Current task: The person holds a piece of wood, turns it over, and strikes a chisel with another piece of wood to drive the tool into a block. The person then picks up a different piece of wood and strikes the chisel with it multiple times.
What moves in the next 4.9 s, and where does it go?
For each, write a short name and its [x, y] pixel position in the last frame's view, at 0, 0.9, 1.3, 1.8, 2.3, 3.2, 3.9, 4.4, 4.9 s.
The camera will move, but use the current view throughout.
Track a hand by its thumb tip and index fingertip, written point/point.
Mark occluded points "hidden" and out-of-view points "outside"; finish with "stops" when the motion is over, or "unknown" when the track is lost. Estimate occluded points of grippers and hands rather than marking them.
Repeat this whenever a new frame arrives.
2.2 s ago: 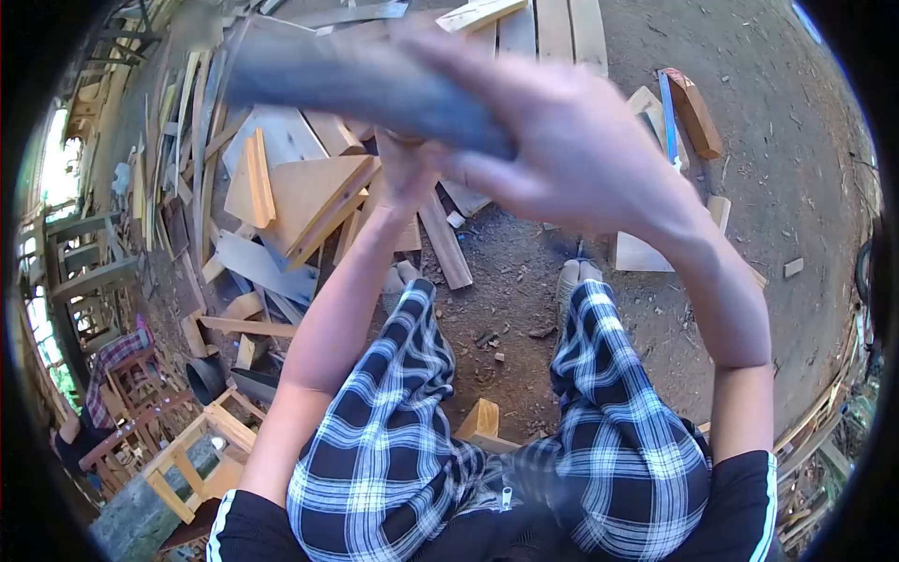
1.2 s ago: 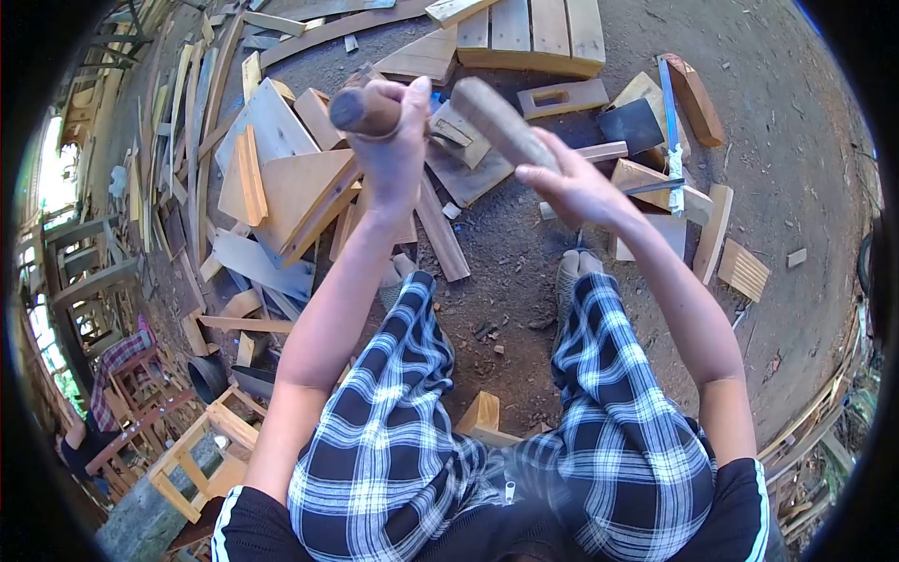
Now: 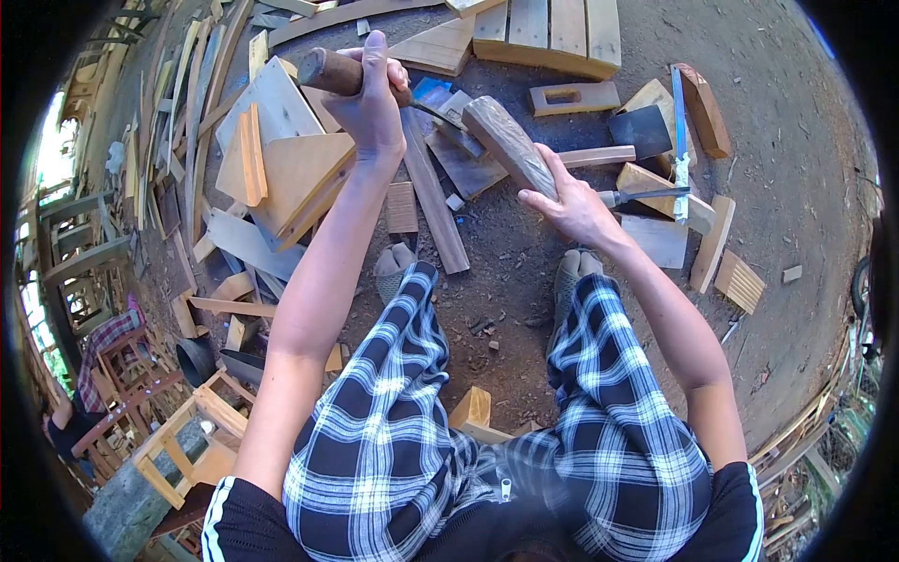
rough dark wooden striking stick: [515, 152] [380, 39] [369, 98] [508, 138] [509, 138] [511, 140] [511, 141] [515, 135] [367, 62]
chisel with dark brown wooden handle: [379, 87] [380, 98] [383, 98] [387, 99] [383, 87] [388, 80] [388, 75] [397, 78] hidden
left hand: [381, 37]/[371, 59] [432, 70]/[400, 69] [426, 84]/[386, 72] [417, 51]/[404, 75] [381, 34]/[371, 54] [401, 27]/[391, 47] [398, 29]/[383, 45] [423, 33]/[405, 48] [418, 58]/[382, 55]
right hand: [522, 193]/[542, 143] [471, 129]/outside [460, 166]/[421, 59] [512, 170]/[524, 132] unknown

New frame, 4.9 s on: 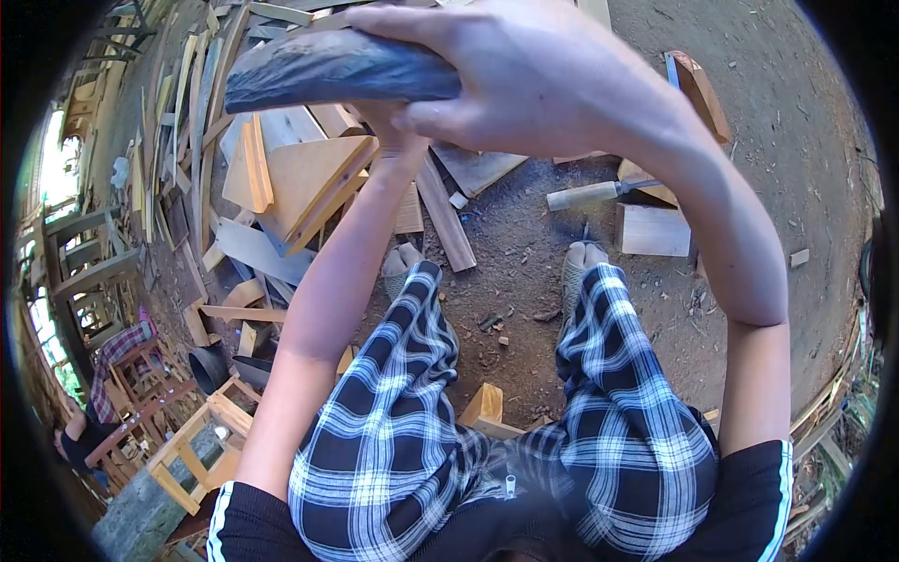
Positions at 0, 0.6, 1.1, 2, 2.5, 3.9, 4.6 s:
rough dark wooden striking stick: [358, 67] [340, 68] [511, 103] [510, 107] [524, 116] [532, 114] hidden
chisel with dark brown wooden handle: hidden hidden [377, 100] [384, 70] [403, 72] [444, 74] [437, 61]
left hand: [413, 61]/[378, 60] [419, 64]/[392, 60] [411, 57]/[402, 79] [362, 15]/[364, 25] [312, 5]/[370, 28] outside/[454, 19] [471, 31]/[470, 36]
right hand: [424, 111]/[386, 11] [406, 90]/[385, 6] [537, 134]/[534, 83] [543, 139]/[518, 88] [552, 153]/[540, 99] [549, 150]/[550, 99] [459, 11]/outside

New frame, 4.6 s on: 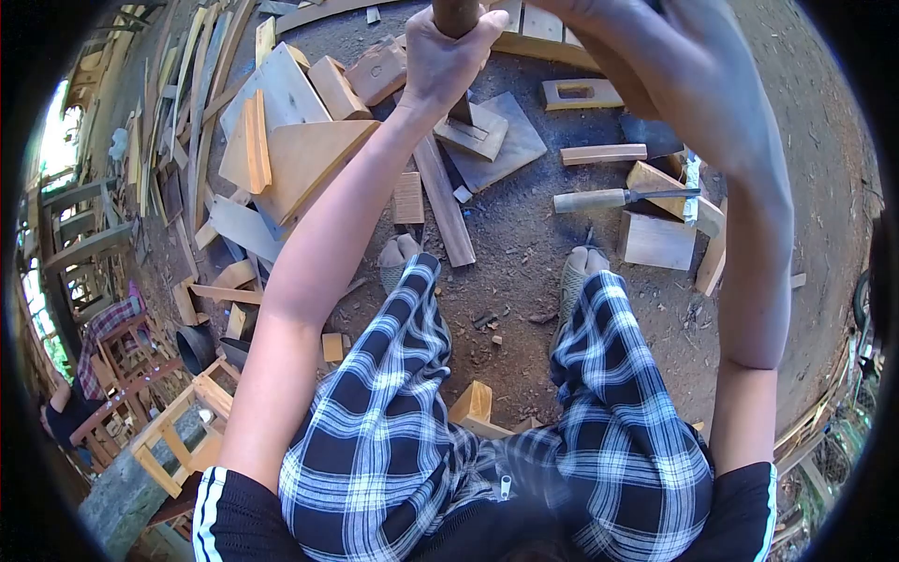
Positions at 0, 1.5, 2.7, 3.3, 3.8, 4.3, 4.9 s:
rough dark wooden striking stick: hidden [570, 104] [476, 25] [576, 79] [562, 97] stops
chisel with dark brown wooden handle: [458, 49] [465, 57] [459, 62] [426, 54] [442, 52] [458, 50] [457, 49]
left hand: [496, 21]/[496, 26] [506, 27]/[495, 50] [507, 44]/[498, 45] [446, 3]/[437, 23] [474, 24]/[458, 27] [496, 35]/[483, 38] [497, 31]/[484, 39]
right hand: outside [571, 131]/[578, 102] [544, 103]/outside [579, 121]/[591, 68] [566, 137]/[580, 88] [567, 142]/[579, 95] unknown

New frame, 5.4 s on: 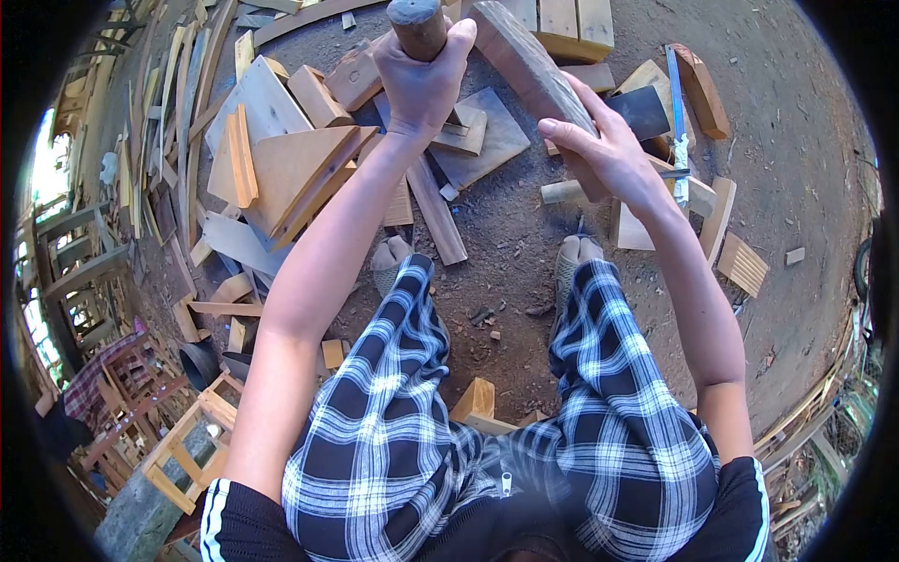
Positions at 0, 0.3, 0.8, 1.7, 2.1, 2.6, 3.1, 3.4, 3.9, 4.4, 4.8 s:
rough dark wooden striking stick: [541, 84] [641, 73] [422, 27] [524, 127] [524, 121] [523, 123] [522, 124] [514, 102] [308, 66] [352, 118] [528, 88]
chisel with dark brown wooden handle: [428, 48] [428, 54] [403, 60] [361, 73] [362, 113] [367, 99] [377, 93] [380, 105] [372, 104] [364, 104] [357, 104]
left hand: [465, 28]/[455, 37] [467, 37]/[457, 51] [466, 37]/[457, 44] [324, 36]/[318, 30] [354, 66]/[339, 71] [339, 40]/[331, 63] [398, 39]/[384, 68] [416, 62]/[401, 86] [405, 95]/[389, 107] [419, 92]/[399, 97] [350, 55]/[337, 72]
right hand: [542, 126]/[559, 76] outside [495, 110]/outside [529, 166]/[539, 126] [529, 155]/[542, 117] [528, 157]/[539, 121] [525, 159]/[540, 120] [519, 143]/[537, 93] [445, 165]/[378, 16] [464, 176]/[402, 48] [538, 127]/[541, 87]

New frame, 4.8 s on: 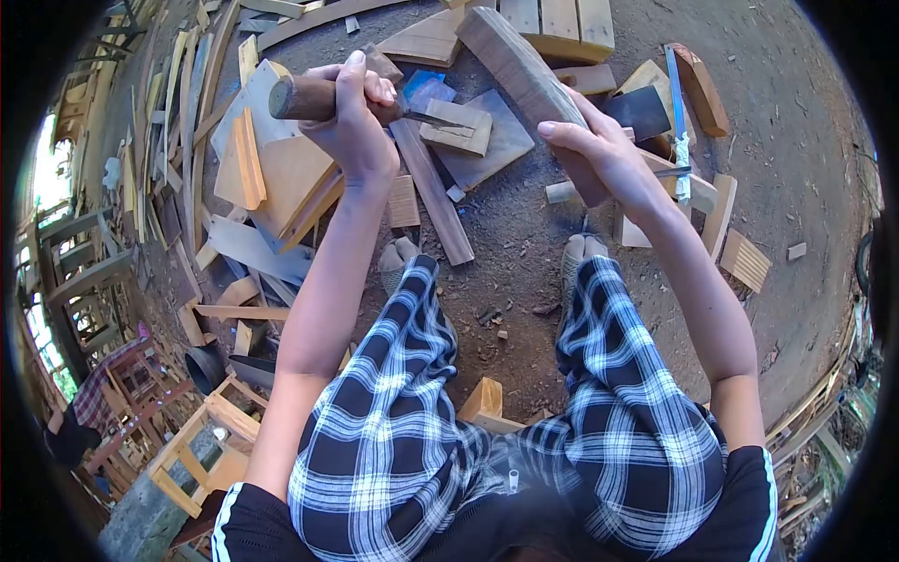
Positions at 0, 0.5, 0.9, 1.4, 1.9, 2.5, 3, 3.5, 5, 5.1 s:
rough dark wooden striking stick: [534, 90] [536, 99] [530, 105] [521, 81] [343, 61] [428, 55] [518, 115] [522, 130] [384, 81] [392, 76]
chisel with dark brown wooden handle: [368, 105] [390, 105] [388, 103] [406, 107] [397, 106] [387, 105] [404, 78] [403, 81] hidden hidden
left hand: [361, 57]/[348, 74] [413, 60]/[399, 79] [411, 54]/[403, 75] [447, 69]/[438, 89] [440, 104]/[387, 82] [430, 76]/[410, 73] [442, 48]/[427, 58] [435, 41]/[422, 55] [464, 85]/[441, 62] [471, 82]/[445, 59]
right hand: [544, 127]/[546, 88] [547, 141]/[556, 94] [539, 146]/[548, 96] [534, 134]/[545, 75] [487, 155]/[410, 11] [497, 146]/[475, 38] [528, 152]/[535, 110] [529, 160]/[534, 130] [496, 153]/[435, 3] [503, 156]/[451, 24]

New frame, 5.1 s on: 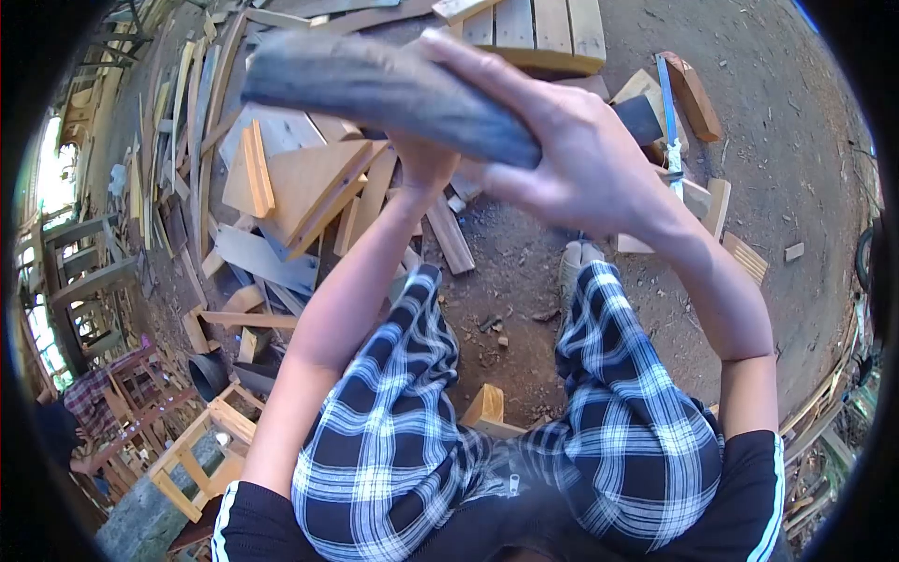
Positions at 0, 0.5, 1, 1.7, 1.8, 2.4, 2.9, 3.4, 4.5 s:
rough dark wooden striking stick: [396, 91] [507, 129] [506, 144] [507, 146] [507, 145] [518, 143] [520, 139] [523, 142] hidden
chisel with dark brown wooden handle: hidden [384, 115] [371, 100] [401, 63] [411, 61] [435, 72] [442, 101] [441, 100] [438, 59]
left hand: [468, 96]/[444, 75] [388, 79]/[372, 87] [327, 49]/[341, 59] [333, 2]/[379, 20] outside/[394, 15] outside/[429, 15] outside/[448, 29] [393, 9]/[432, 24] [460, 38]/[450, 35]
right hand: [497, 163]/[448, 44] [514, 165]/[526, 127] [515, 178]/[526, 141] [513, 180]/[528, 143] [514, 180]/[527, 141] [523, 169]/[532, 142] [526, 168]/[534, 142] [529, 171]/[538, 145] [507, 59]/outside

